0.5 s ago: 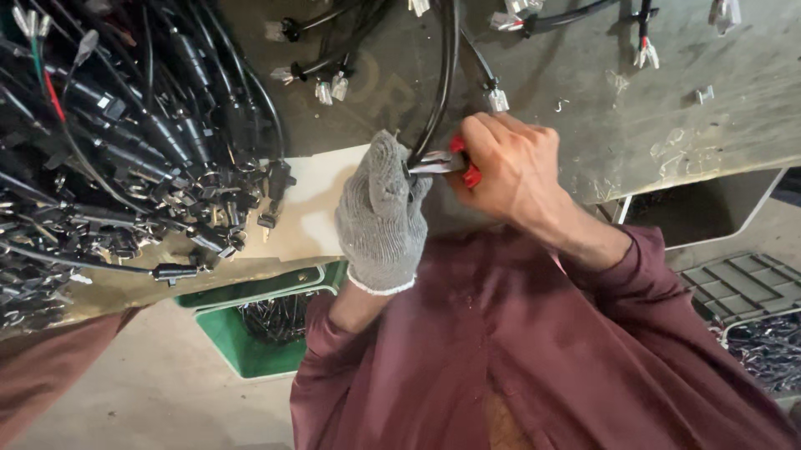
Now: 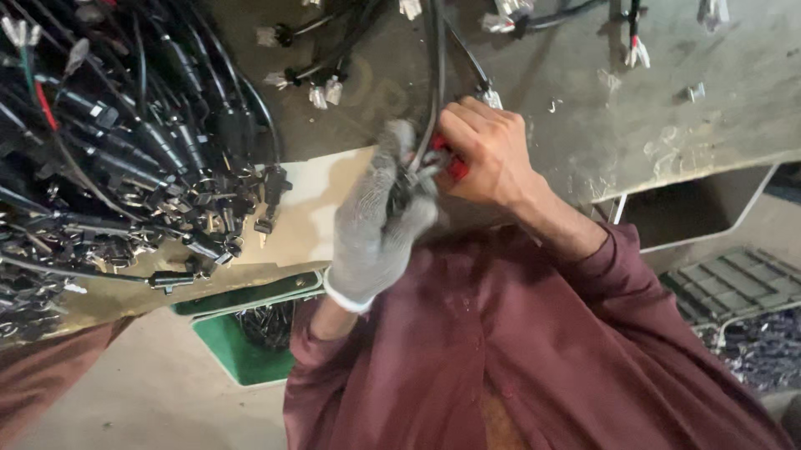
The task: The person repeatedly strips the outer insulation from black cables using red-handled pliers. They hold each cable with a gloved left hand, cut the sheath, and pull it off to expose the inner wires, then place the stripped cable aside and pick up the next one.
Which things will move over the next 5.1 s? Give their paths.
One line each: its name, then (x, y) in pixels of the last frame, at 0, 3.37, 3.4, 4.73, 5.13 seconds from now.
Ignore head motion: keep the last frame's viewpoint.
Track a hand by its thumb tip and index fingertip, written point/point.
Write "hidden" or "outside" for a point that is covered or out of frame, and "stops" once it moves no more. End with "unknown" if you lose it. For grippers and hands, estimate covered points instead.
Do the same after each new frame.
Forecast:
red-handled pliers: (449, 157) hidden hidden (433, 99) (433, 99)
black cable with switch: hidden (486, 51) (482, 59) (395, 99) (356, 258)
left hand: (427, 209)/(397, 148) (551, 106)/outside (546, 102)/outside (349, 167)/(391, 161) (423, 167)/(446, 153)
right hand: (435, 165)/(446, 141) outside outside outside (416, 243)/(405, 231)

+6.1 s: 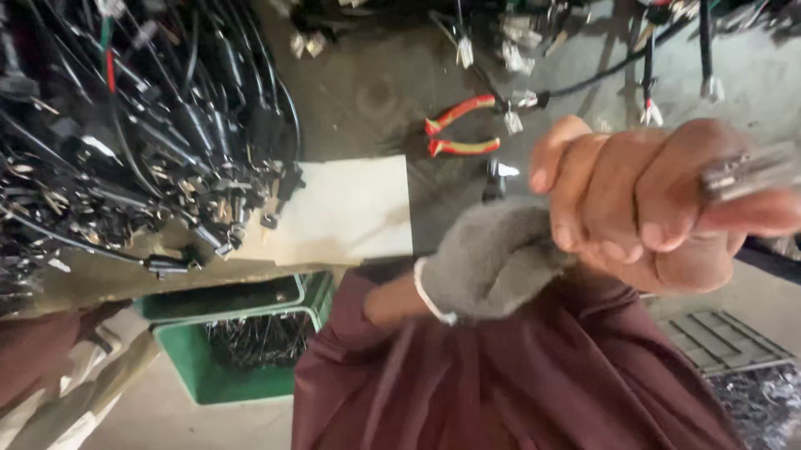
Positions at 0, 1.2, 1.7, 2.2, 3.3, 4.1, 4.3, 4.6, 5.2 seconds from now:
red-handled pliers: (446, 134) (446, 134) (446, 134) (446, 134) (442, 141) (447, 184) (450, 179) (449, 188) (454, 195)
black cable with switch: (557, 231) (348, 144) (407, 96) (375, 125) (393, 100) (462, 143) (436, 132) (430, 136) (448, 130)
left hand: (541, 258)/(554, 240) (437, 187)/(397, 148) (438, 183)/(427, 142) (447, 192)/(448, 149) (386, 175)/(397, 151) (417, 222)/(393, 154) (433, 220)/(390, 158) (431, 217)/(384, 166) (404, 194)/(392, 159)
right hand: (750, 204)/(636, 228) (438, 183)/(431, 149) (449, 160)/(439, 162) (446, 187)/(426, 182) (429, 163)/(450, 116) (426, 184)/(453, 161) (444, 193)/(448, 161) (433, 200)/(451, 170) (440, 207)/(459, 179)

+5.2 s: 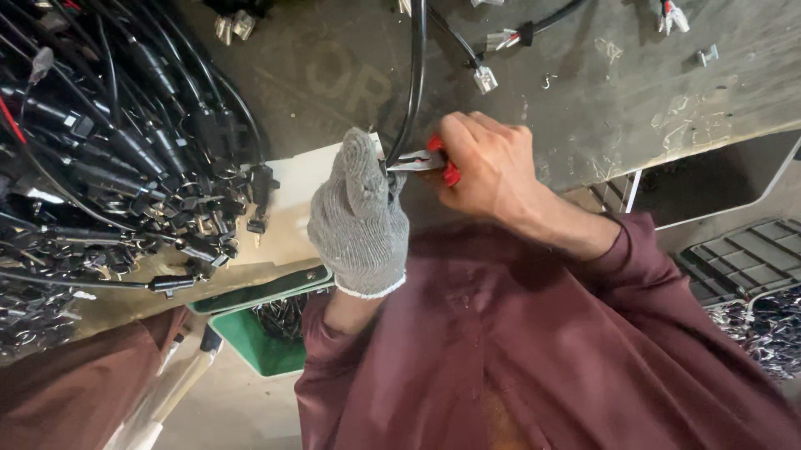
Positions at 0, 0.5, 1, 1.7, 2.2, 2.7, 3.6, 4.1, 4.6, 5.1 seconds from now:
red-handled pliers: (439, 160) (438, 159) (436, 158) (448, 164) (417, 111) stops
black cable with switch: (416, 87) (470, 127) (433, 93) (471, 113) hidden hidden hidden hidden hidden hidden
black cable with switch: hidden hidden hidden hidden hidden (415, 33) (385, 193) (535, 222) (320, 55) (292, 186)
left hand: (384, 169)/(353, 137) (435, 236)/(411, 155) (417, 186)/(367, 122) (429, 213)/(401, 139) unknown
right hand: (428, 174)/(443, 140) (396, 178)/(412, 149) (429, 171)/(435, 143) (425, 168)/(438, 145) unknown

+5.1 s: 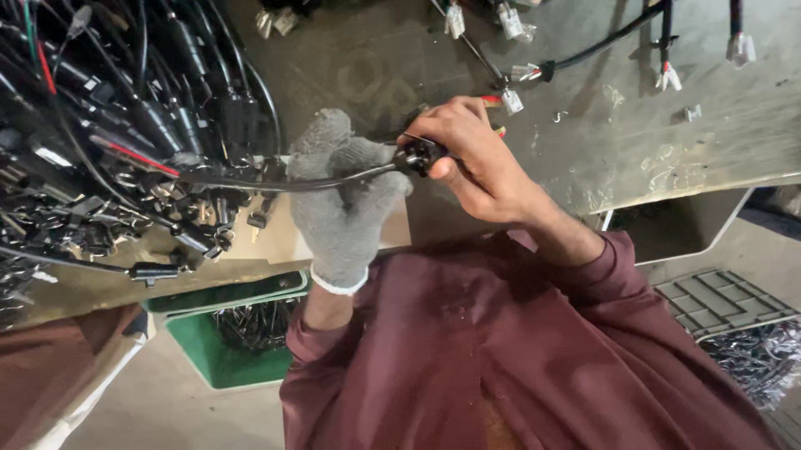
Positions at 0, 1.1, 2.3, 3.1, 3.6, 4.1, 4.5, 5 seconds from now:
red-handled pliers: (482, 108) (482, 108) (482, 108) (438, 135) (434, 163) (428, 164) (434, 172) (430, 182)
black cable with switch: (313, 184) (303, 147) (359, 229) (316, 91) (447, 121) (386, 117) (405, 122) (407, 113)
left hand: (405, 178)/(384, 163) (392, 168)/(382, 150) (436, 241)/(444, 198) (349, 166)/(352, 143) (372, 204)/(370, 140) (403, 200)/(354, 147) (412, 202)/(345, 160) (393, 193)/(353, 149)
right hand: (427, 169)/(410, 134) (413, 174)/(393, 146) (437, 227)/(399, 211) (419, 158)/(438, 100) (418, 174)/(423, 142) (425, 180)/(423, 139) (414, 175)/(439, 151) (417, 196)/(435, 162)

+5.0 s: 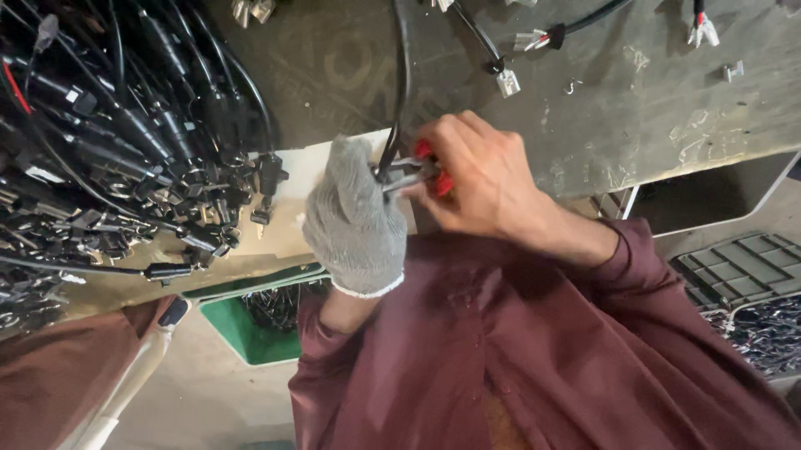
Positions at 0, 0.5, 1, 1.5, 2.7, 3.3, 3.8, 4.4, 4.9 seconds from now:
red-handled pliers: (429, 169) (446, 171) (424, 125) (437, 114) stops
black cable with switch: (402, 94) (472, 121) (317, 94) hidden hidden hidden hidden hidden hidden
black cable with switch: hidden hidden hidden hidden (382, 217) (567, 237) (361, 145) (305, 192) (304, 100)
left hand: (393, 180)/(344, 139) (430, 242)/(408, 152) (312, 210)/(285, 179) (303, 166)/(191, 107) (354, 198)/(347, 171) (544, 272)/(559, 265) (409, 149)/(401, 124) (420, 180)/(395, 161) (419, 172)/(403, 131)
right hand: (420, 182)/(435, 145) (423, 176)/(420, 141) (414, 152)/(428, 96) outside (419, 227)/(424, 217) (770, 265)/(655, 301) (549, 47)/outside (438, 169)/(424, 128) (440, 161)/(423, 118)

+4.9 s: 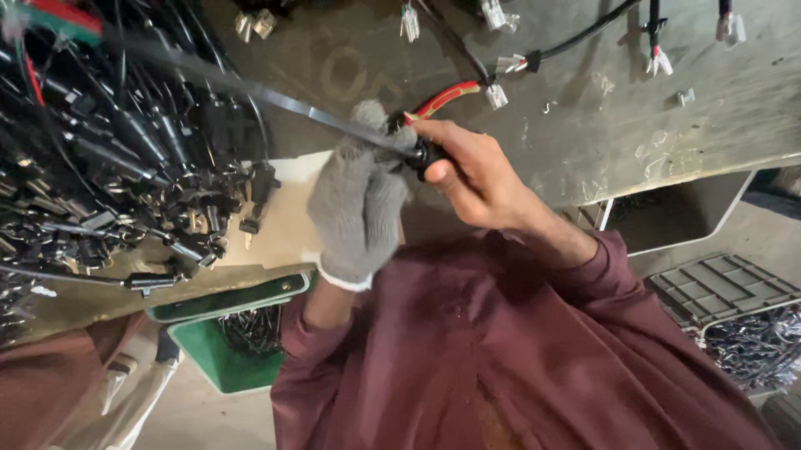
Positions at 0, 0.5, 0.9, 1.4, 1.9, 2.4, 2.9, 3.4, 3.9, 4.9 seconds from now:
red-handled pliers: (425, 115) (425, 115) (425, 115) (425, 115) (420, 134) (440, 159) (429, 165) (427, 172) (437, 178) (427, 178)
black cable with switch: (300, 109) (292, 141) (295, 159) (326, 126) (294, 96) (424, 113) (432, 121) (409, 120) (428, 111) (425, 107)
left hand: (406, 178)/(392, 140) (420, 176)/(416, 126) (426, 185)/(423, 138) (427, 204)/(428, 200) (356, 173)/(365, 150) (370, 207)/(389, 159) (384, 198)/(356, 137) (411, 209)/(353, 161) (391, 191)/(361, 161) (402, 195)/(364, 135)
right hand: (426, 169)/(410, 130) (421, 167)/(418, 166) (425, 177)/(426, 175) (428, 214)/(409, 200) (407, 182)/(419, 106) (418, 175)/(423, 153) (415, 170)/(424, 144) (418, 186)/(429, 154) (425, 193)/(438, 166) (418, 191)/(431, 166)

